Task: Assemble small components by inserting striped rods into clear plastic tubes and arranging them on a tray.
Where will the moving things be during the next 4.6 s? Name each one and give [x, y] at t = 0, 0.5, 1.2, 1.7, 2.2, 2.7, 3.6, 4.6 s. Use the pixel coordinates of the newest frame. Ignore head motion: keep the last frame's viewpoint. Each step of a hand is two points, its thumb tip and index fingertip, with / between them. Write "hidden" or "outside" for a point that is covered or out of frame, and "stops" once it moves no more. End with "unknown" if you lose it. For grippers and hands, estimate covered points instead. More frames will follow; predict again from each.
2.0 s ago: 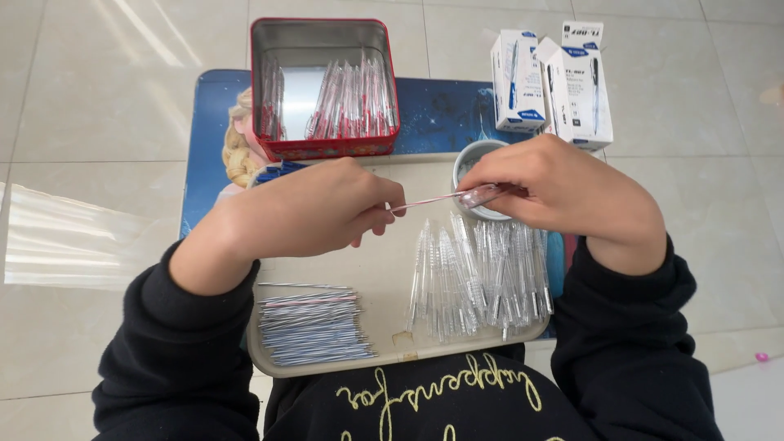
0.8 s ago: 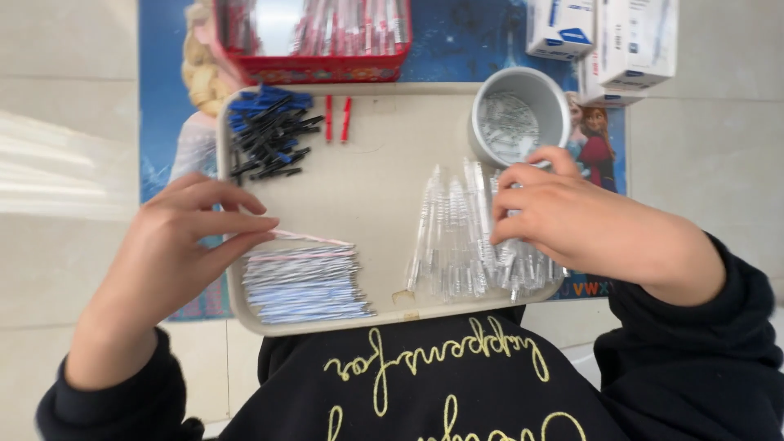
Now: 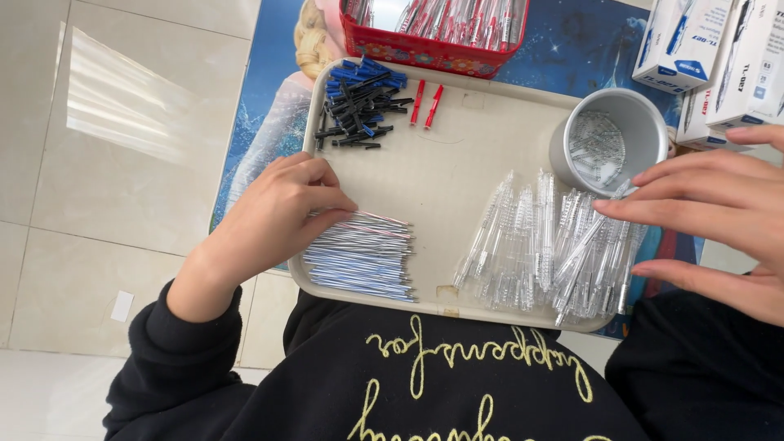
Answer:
red-striped pen refill: [370, 217] [378, 221] [385, 225] [382, 223] [366, 214] stops
left hand: [348, 212]/[353, 212] [366, 231]/[361, 221] [343, 210]/[359, 220] [334, 221]/[358, 224] [340, 217]/[347, 239] [352, 208]/[356, 223] [389, 141]/[383, 139] [420, 14]/outside
right hand: [640, 273]/[599, 210] [657, 283]/[617, 186] [670, 275]/[629, 169] [693, 259]/[630, 176] [693, 261]/[635, 171] [699, 249]/[634, 179] [667, 255]/[650, 164] [653, 244]/[627, 171]

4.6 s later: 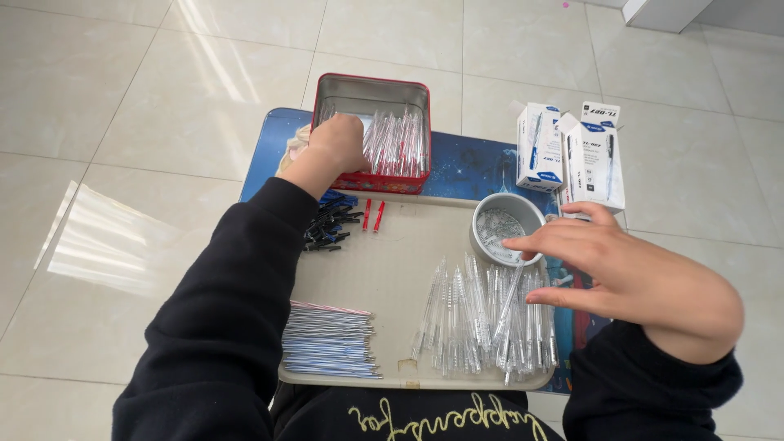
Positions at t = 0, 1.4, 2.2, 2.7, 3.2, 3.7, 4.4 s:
clear plastic pen barrel: hidden [516, 215] [514, 217] [512, 215] [517, 211] [533, 207] [518, 244]
red pen clip: hidden [490, 218] [491, 221] [494, 219] [486, 208] [469, 177] hidden
left hand: [365, 163]/[352, 152] [477, 228]/[481, 212] [477, 229]/[481, 214] [478, 228]/[475, 215] [473, 203]/[468, 203] [447, 184]/[433, 188] [391, 242]/[384, 225]
right hand: [530, 301]/[502, 253] [517, 228]/[523, 210] [514, 230]/[518, 210] [509, 234]/[513, 210] [508, 227]/[516, 205] [522, 218]/[524, 203] [512, 258]/[503, 242]

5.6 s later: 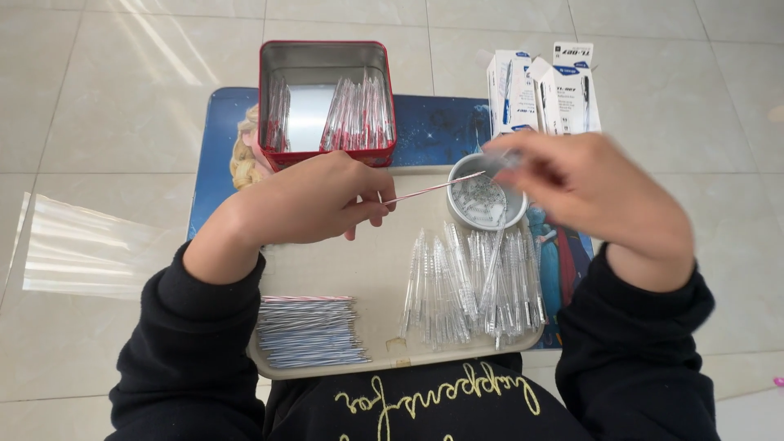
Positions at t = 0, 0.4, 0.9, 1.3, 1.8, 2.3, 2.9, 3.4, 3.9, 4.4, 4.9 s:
clear plastic pen barrel: [500, 160] [496, 185] [468, 218] [471, 263] [489, 278] [505, 259] hidden hidden hidden hidden hidden
red-striped pen refill: [431, 189] [408, 202] [410, 186] [408, 195] [407, 197] [409, 194] [329, 259] [327, 277] stops
left hand: [381, 208]/[379, 223] [361, 204]/[351, 226] [343, 199]/[334, 221] [345, 205]/[334, 224] [341, 204]/[341, 222] [351, 203]/[353, 211] [273, 255]/[277, 260] [261, 272]/[286, 270] [333, 113]/[335, 117] [331, 102]/[324, 99] [445, 180]/[450, 186]
right hand: [503, 189]/[484, 162] [508, 190]/[488, 201] [474, 215]/[458, 225] [472, 278]/[468, 288] [490, 292]/[501, 278] [519, 254]/[531, 235] [611, 192]/[615, 197] [610, 191]/[613, 198] [586, 92]/[591, 95] [537, 106]/[536, 107] [464, 177]/[458, 172]

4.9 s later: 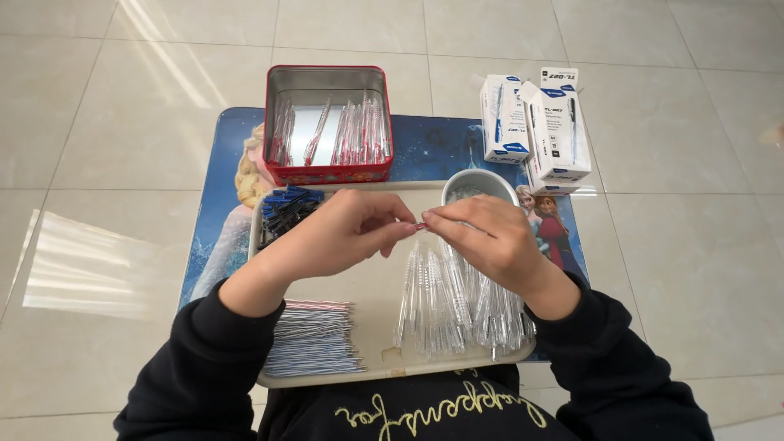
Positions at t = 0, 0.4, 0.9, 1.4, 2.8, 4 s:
clear plastic pen barrel: [451, 224] [437, 219] [435, 222] [436, 218] [440, 215] [460, 191]
red pen clip: [419, 227] [423, 215] [424, 216] [425, 212] [428, 214] [340, 180]
left hand: [407, 228]/[414, 232] [401, 223]/[408, 209] [406, 224]/[410, 212] [406, 215]/[407, 210] [398, 213]/[405, 212] [337, 198]/[324, 205]
right hand: [429, 222]/[421, 219] [440, 217]/[438, 209] [440, 218]/[437, 211] [439, 216]/[435, 210] [447, 215]/[442, 210] [462, 193]/[457, 186]

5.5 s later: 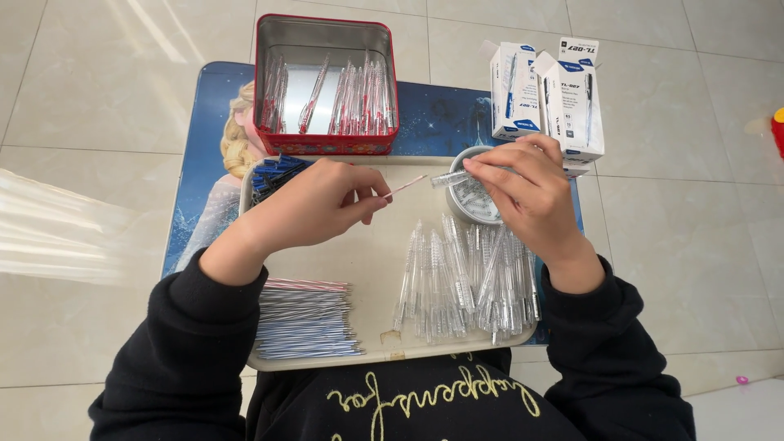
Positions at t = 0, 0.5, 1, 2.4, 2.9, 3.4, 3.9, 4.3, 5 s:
clear plastic pen barrel: [461, 176] [455, 181] [453, 191] [462, 181] [458, 178] [432, 169] [465, 191] [391, 221] [387, 245]
red-striped pen refill: [402, 187] [406, 188] [388, 180] [393, 164] [388, 156] [379, 148] [274, 233] [276, 259] [336, 256]
left hand: [378, 205]/[388, 204] [381, 196]/[388, 196] [386, 189]/[395, 182] [383, 155]/[387, 164] [378, 153]/[383, 164] [349, 133]/[350, 140] [210, 224]/[216, 229] [207, 256]/[213, 260] [291, 245]/[298, 250]
right hand: [476, 169]/[467, 169] [465, 176]/[459, 173] [447, 200]/[444, 181] [460, 200]/[468, 184] [460, 198]/[465, 184] [458, 189]/[452, 172] [459, 193]/[459, 180] [386, 235]/[381, 236] [381, 260]/[377, 260]

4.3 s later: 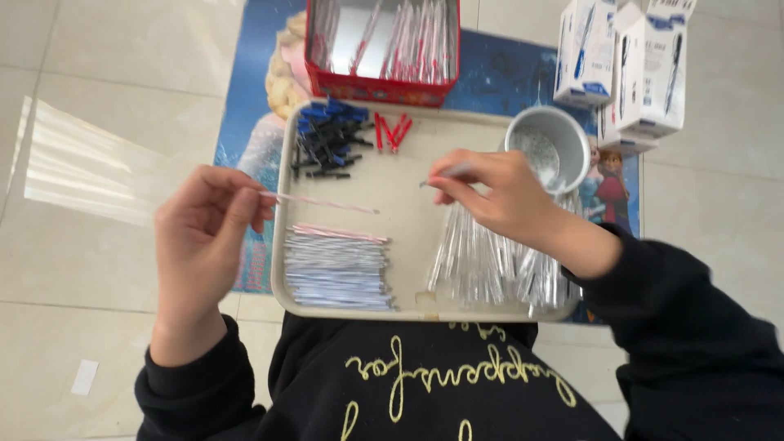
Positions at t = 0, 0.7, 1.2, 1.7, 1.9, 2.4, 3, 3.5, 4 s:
clear plastic pen barrel: [448, 174] [437, 200] [465, 193] [541, 148] [494, 227] [416, 241] [442, 273] [450, 257] [450, 257]
red-striped pen refill: [318, 202] [410, 195] [332, 200] [346, 212] [346, 207] [348, 209] [346, 210] [339, 211] [350, 211]
left hand: [251, 189]/[256, 195] [361, 176]/[369, 183] [288, 175]/[291, 175] [297, 199]/[302, 200] [297, 199]/[303, 198] [298, 199]/[305, 199] [297, 197]/[302, 198] [291, 197]/[293, 200] [298, 202]/[302, 201]
right hand: [436, 190]/[430, 191] [426, 217]/[420, 216] [468, 202]/[458, 190] [553, 162]/[541, 138] [522, 222]/[507, 218] [463, 241]/[458, 247] [454, 249]/[449, 265] [429, 112]/[422, 108] [422, 42]/[424, 57]

